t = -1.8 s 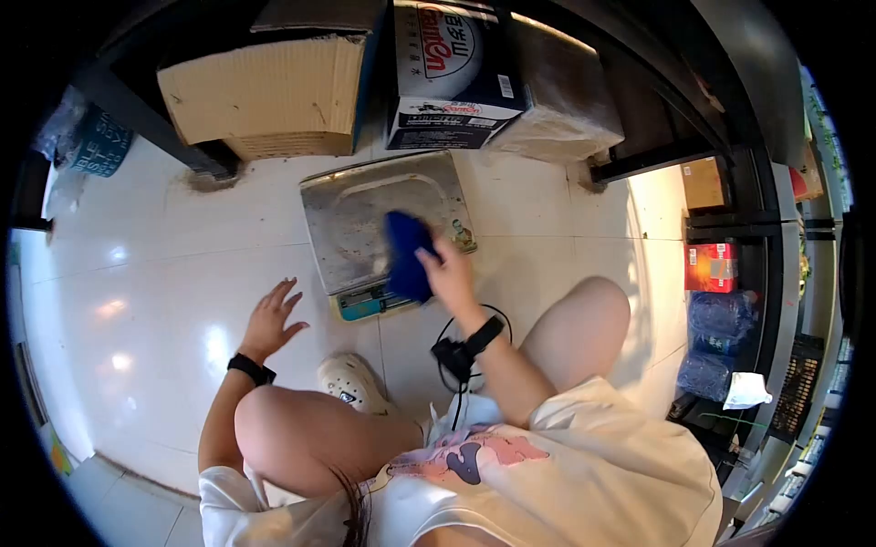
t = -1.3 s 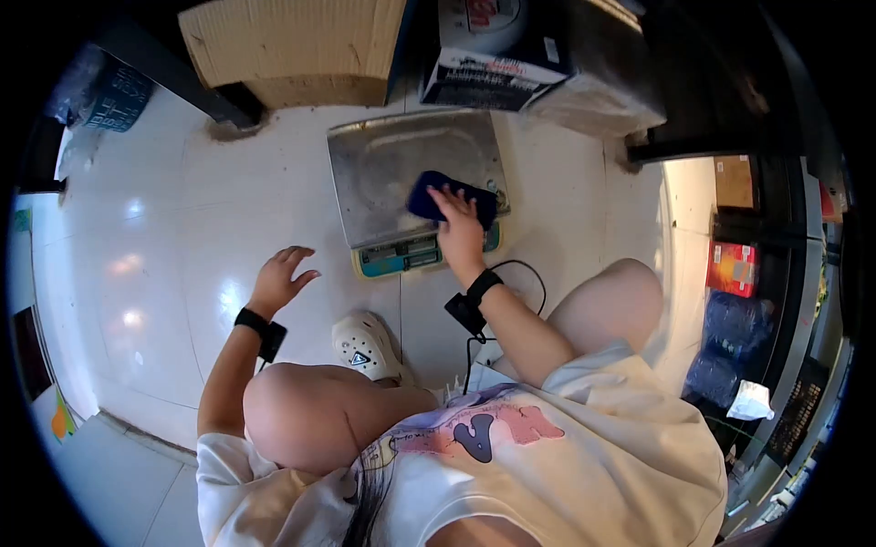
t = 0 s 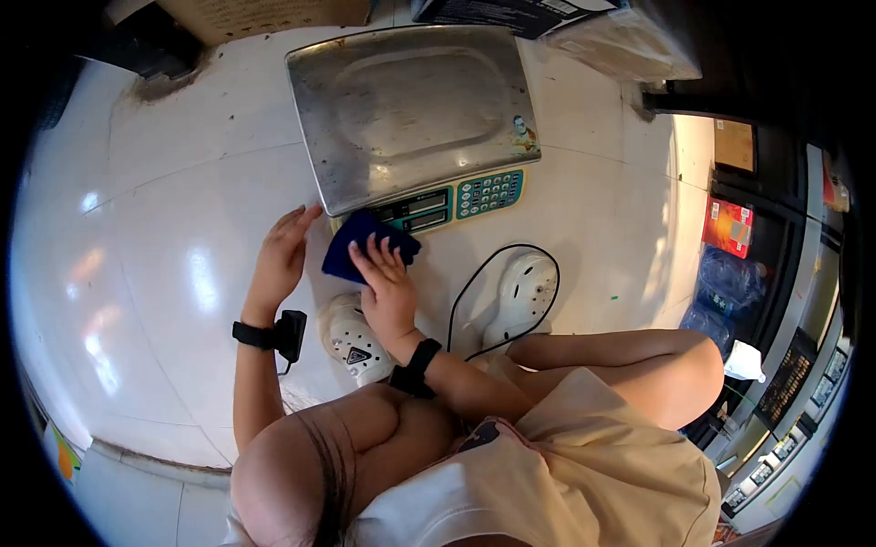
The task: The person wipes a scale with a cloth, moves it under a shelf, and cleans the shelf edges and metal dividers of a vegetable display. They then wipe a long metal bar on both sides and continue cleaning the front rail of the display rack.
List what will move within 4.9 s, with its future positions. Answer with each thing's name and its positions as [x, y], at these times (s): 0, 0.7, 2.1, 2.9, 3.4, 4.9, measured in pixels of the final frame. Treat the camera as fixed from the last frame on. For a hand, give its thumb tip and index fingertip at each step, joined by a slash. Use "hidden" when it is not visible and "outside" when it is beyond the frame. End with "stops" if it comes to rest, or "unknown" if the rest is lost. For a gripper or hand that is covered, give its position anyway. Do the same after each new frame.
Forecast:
dark blue cloth: [367, 246] [426, 215] [350, 244] [348, 252] [376, 258] [257, 110]
left hand: [300, 241]/[315, 207] [265, 237]/[273, 213] [246, 254]/[252, 232] [253, 254]/[258, 234] [255, 257]/[262, 235] [231, 265]/[232, 253]
right hand: [372, 277]/[353, 242] [422, 245]/[428, 205] [365, 257]/[334, 239] [358, 266]/[326, 251] [382, 278]/[348, 268] [271, 120]/[272, 134]

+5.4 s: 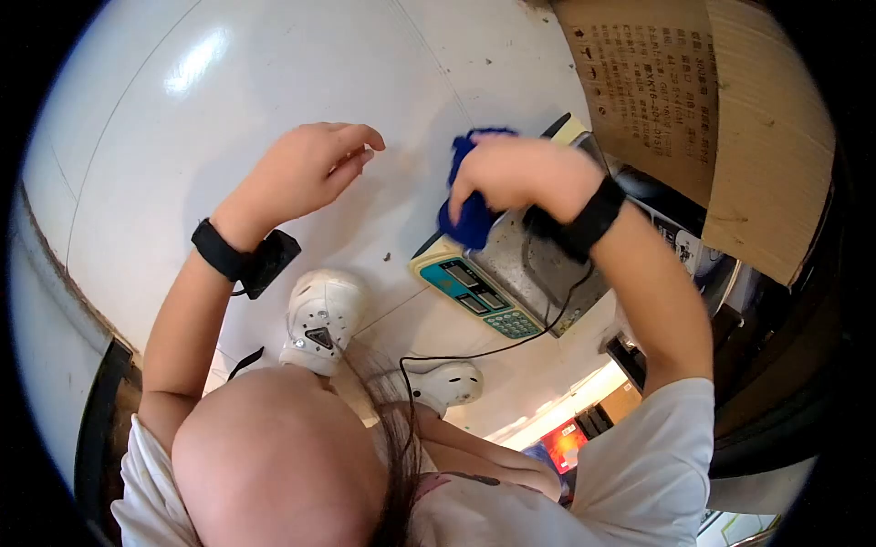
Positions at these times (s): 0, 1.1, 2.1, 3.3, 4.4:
dark blue cloth: [472, 194] [566, 112] [609, 302] [585, 329] [630, 347]
left hand: [359, 155]/[375, 146] [363, 154]/[379, 147] [471, 249]/[491, 243] [533, 371]/[540, 376] [573, 355]/[583, 351]
right hand: [493, 196]/[460, 209] [587, 125]/[558, 105] [610, 305]/[615, 292] [583, 330]/[597, 323] [616, 356]/[637, 348]

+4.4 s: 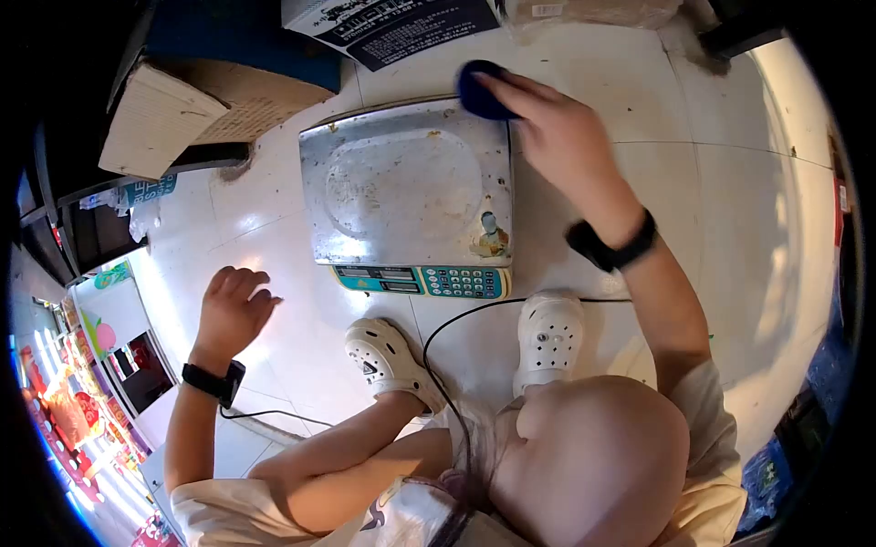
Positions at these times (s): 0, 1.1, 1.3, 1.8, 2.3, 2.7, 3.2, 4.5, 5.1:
dark blue cloth: [485, 90] [391, 204] [359, 201] [352, 182] [360, 171] [427, 130] [561, 200] [516, 208] [503, 209]
left hand: [272, 302]/[266, 297] [323, 269]/[308, 246] [322, 268]/[308, 247] [324, 269]/[311, 249] [325, 267]/[311, 249] [324, 268]/[311, 251] [316, 265]/[314, 248] [308, 237]/[334, 229] [310, 236]/[332, 223]
right hand: [522, 112]/[485, 75] [404, 230]/[370, 228] [373, 225]/[344, 228] [367, 195]/[333, 197] [375, 186]/[343, 185] [454, 140]/[411, 132] [577, 181]/[562, 169] [528, 192]/[507, 199] [509, 194]/[495, 197]

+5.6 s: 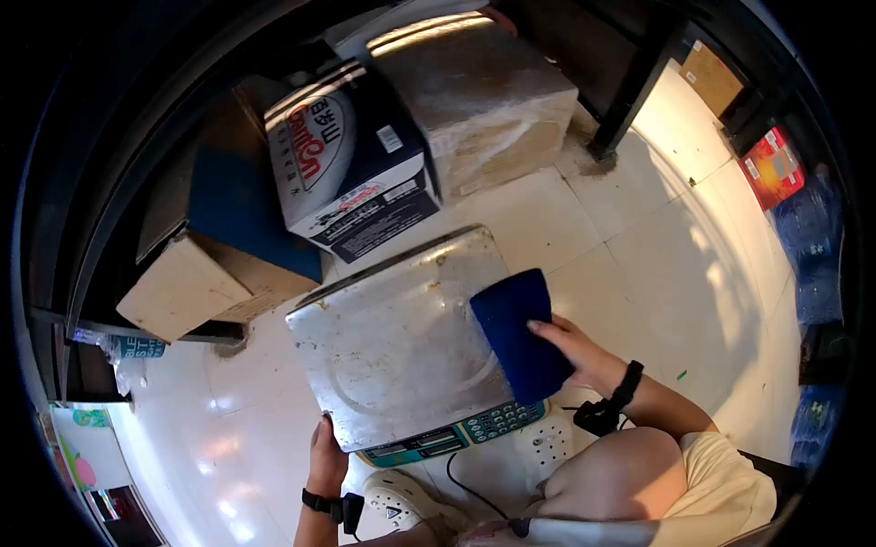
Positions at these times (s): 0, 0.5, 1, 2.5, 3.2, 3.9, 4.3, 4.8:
dark blue cloth: [521, 335] [617, 176] [569, 63] [578, 149] [577, 124] [564, 107] [582, 107] [566, 94]
digital weighing scale: [413, 349] [472, 199] [459, 108] [466, 93] [468, 89] [470, 86] [482, 66] [473, 84]
left hand: [321, 417]/[339, 404] [299, 271]/[331, 253] [317, 103]/[345, 108] [408, 182]/[365, 158] [434, 174]/[374, 134] [441, 154]/[378, 113] [450, 99]/[386, 51] [443, 138]/[380, 100]
right hand: [530, 321]/[517, 322] [640, 149]/[604, 162] [583, 34]/[561, 48] [598, 129]/[583, 124] [589, 103]/[579, 107] [574, 89]/[567, 92] [590, 88]/[582, 82] [578, 75]/[566, 77]

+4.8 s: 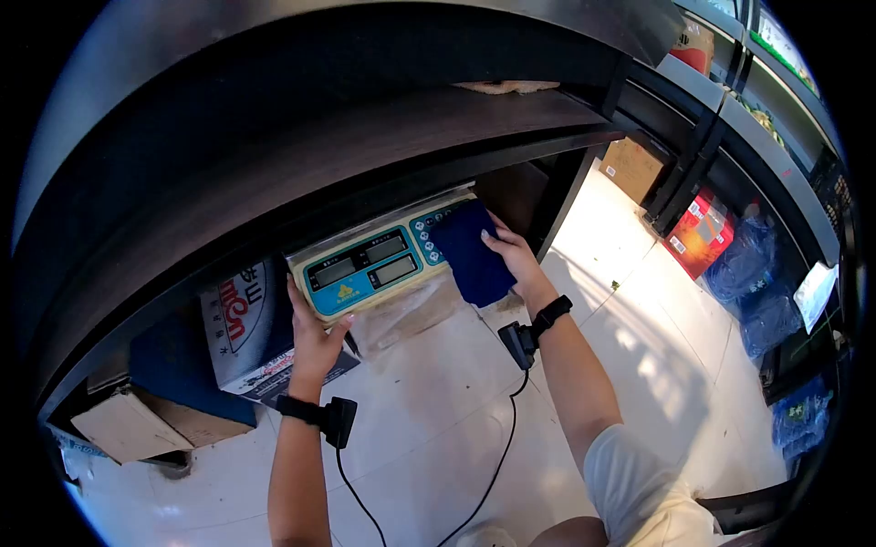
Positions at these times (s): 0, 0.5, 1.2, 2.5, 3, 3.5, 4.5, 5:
dark blue cloth: [472, 253] [656, 278] [627, 77] [323, 73] hidden hidden [553, 276] [572, 215]
left hand: [352, 316]/[294, 275] [391, 429]/[368, 436] [138, 526]/[133, 499] [227, 521]/[224, 502] unknown
right hand: [484, 232]/[473, 233] [692, 265]/[667, 257] [611, 65]/[611, 78] [323, 99]/[229, 87] unknown

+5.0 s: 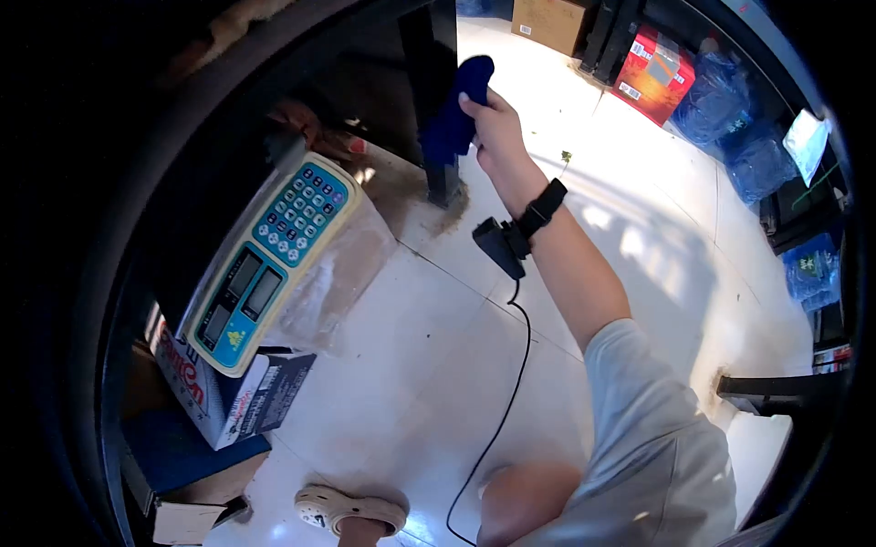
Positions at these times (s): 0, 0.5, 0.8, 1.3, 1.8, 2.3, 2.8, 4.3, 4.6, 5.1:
dark blue cloth: [456, 112] [435, 190] [402, 198] [392, 124] [460, 153] [462, 28] [434, 52] [490, 17] [554, 97] [40, 282]
left hand: [246, 461]/[239, 445] [243, 457]/[237, 442] [244, 454]/[239, 440] [245, 454]/[240, 440] [248, 457]/[243, 444] [244, 460]/[240, 448] [237, 459]/[234, 448] outside outside outside
right hand: [462, 99]/[459, 92] [451, 178]/[450, 176] [417, 177]/[410, 175] [414, 97]/[409, 98] [471, 134]/[469, 131] [456, 58]/[441, 23] [377, 70]/[375, 69] [504, 44]/[474, 9] [569, 73]/[555, 66] unknown

